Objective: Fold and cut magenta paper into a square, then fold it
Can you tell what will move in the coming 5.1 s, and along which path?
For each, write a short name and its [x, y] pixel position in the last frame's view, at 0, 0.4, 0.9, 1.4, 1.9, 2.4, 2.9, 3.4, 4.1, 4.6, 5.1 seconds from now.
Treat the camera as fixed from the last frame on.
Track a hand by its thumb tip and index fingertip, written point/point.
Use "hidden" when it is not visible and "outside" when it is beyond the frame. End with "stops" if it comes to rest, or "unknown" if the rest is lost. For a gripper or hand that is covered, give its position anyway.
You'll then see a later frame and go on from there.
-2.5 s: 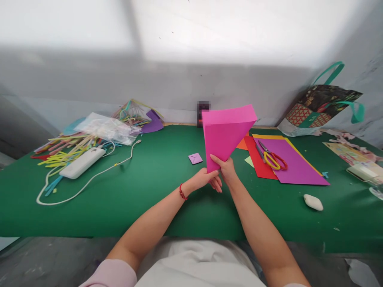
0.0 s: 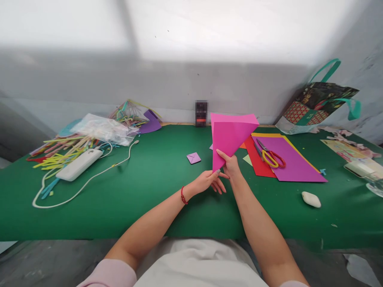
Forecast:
magenta paper sheet: [229, 135] [231, 134] [225, 132] [224, 131] [228, 130] [237, 131] [235, 130] [230, 130] [230, 134] [225, 132] [209, 138]
left hand: [221, 169]/[230, 179] [220, 169]/[229, 180] [217, 166]/[219, 174] [220, 168]/[216, 176] [219, 166]/[221, 176] [220, 169]/[223, 183] [218, 165]/[221, 172] [209, 158]/[208, 166] [210, 159]/[207, 168] [206, 156]/[206, 165] [194, 146]/[195, 153]
right hand: [217, 150]/[220, 149] [218, 150]/[221, 148] [212, 153]/[214, 151] [210, 153]/[213, 152] [212, 152]/[215, 150] [220, 148]/[224, 145] [217, 149]/[221, 148] [210, 153]/[213, 156] [213, 151]/[216, 151] [209, 153]/[211, 154] [200, 161]/[202, 156]

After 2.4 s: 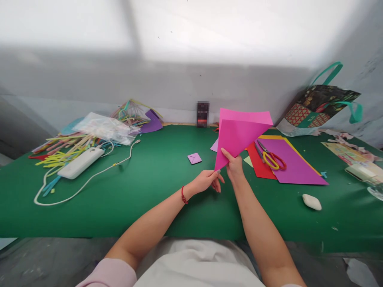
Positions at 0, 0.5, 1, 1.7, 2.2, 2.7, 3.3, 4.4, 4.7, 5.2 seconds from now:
magenta paper sheet: [238, 132] [236, 131] [231, 131] [231, 135] [227, 133] [210, 138] [210, 138] [194, 143] [196, 141] [200, 146]
left hand: [221, 169]/[224, 184] [219, 166]/[222, 173] [210, 158]/[209, 167] [211, 160]/[208, 169] [207, 156]/[207, 166] [195, 146]/[196, 154] [193, 146]/[193, 156] [180, 145]/[180, 155] [181, 145]/[181, 155] [185, 146]/[186, 156]
right hand: [222, 149]/[225, 146] [218, 150]/[221, 149] [211, 153]/[214, 156] [214, 151]/[217, 152] [210, 154]/[212, 154] [201, 161]/[203, 156] [200, 161]/[203, 156] [196, 167]/[198, 182] [193, 168]/[203, 183] [196, 166]/[201, 176]

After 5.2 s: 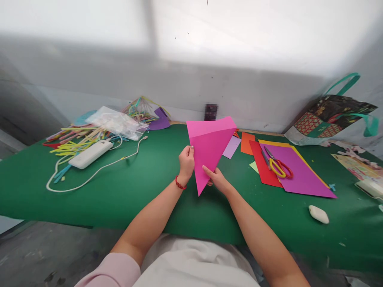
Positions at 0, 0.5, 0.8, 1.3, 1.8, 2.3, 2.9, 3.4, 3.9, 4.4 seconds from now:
magenta paper sheet: [208, 147] [208, 146] [208, 147] [214, 146] [215, 146] [216, 149] [219, 146] [219, 148] stops
left hand: [193, 146]/[193, 155] [193, 146]/[193, 155] [193, 146]/[194, 155] [196, 147]/[195, 156] [197, 146]/[195, 156] [199, 147]/[196, 157] stops
right hand: [202, 167]/[206, 177] [205, 164]/[209, 175] [205, 163]/[211, 174] [205, 163]/[210, 172] [210, 160]/[215, 171] [218, 155]/[222, 170] [221, 155]/[225, 170] [223, 154]/[228, 170] [225, 153]/[230, 167] [229, 151]/[232, 165]

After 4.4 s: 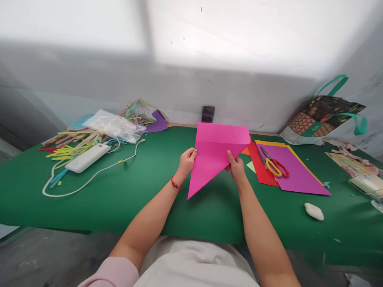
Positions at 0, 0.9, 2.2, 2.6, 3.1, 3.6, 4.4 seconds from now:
right hand: [227, 151]/[230, 166] [229, 152]/[225, 156] [233, 151]/[227, 153] [235, 150]/[229, 152] [239, 149]/[232, 153] [242, 148]/[236, 151] [234, 150]/[233, 165]

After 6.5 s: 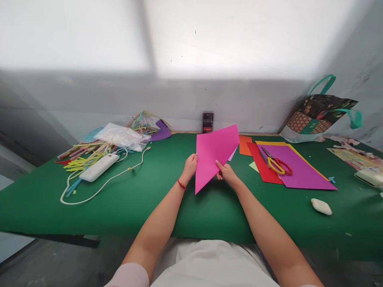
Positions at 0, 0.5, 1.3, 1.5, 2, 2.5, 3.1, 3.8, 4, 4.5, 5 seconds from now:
left hand: [198, 154]/[197, 162] [202, 154]/[200, 158] [212, 167]/[210, 164] [211, 167]/[209, 164] [209, 162]/[209, 162] [211, 162]/[210, 163] [209, 166]/[212, 167] [210, 166]/[214, 164] [212, 164]/[214, 161] [213, 163]/[217, 162] [205, 154]/[216, 156]
right hand: [215, 160]/[218, 176] [218, 157]/[224, 174] [211, 163]/[217, 176] [209, 165]/[216, 176] [210, 164]/[218, 176] [215, 158]/[219, 170] [215, 167]/[217, 167] [214, 166]/[217, 169] [216, 158]/[218, 166] [220, 155]/[218, 162] unknown

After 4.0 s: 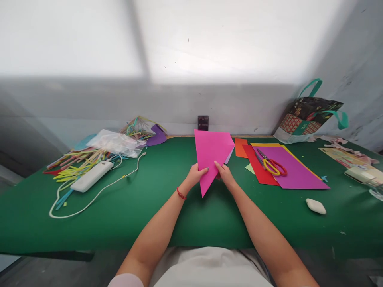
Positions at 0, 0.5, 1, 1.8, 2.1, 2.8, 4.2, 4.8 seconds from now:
magenta paper sheet: [211, 155] [212, 153] [213, 155] [212, 148] [218, 148] [216, 153] [204, 155] [202, 154]
left hand: [209, 168]/[210, 165] [209, 167]/[214, 166] [201, 159]/[212, 160] [204, 171]/[200, 157] [205, 169]/[203, 153] [214, 178]/[206, 156] [206, 162]/[209, 160] [203, 162]/[211, 162]

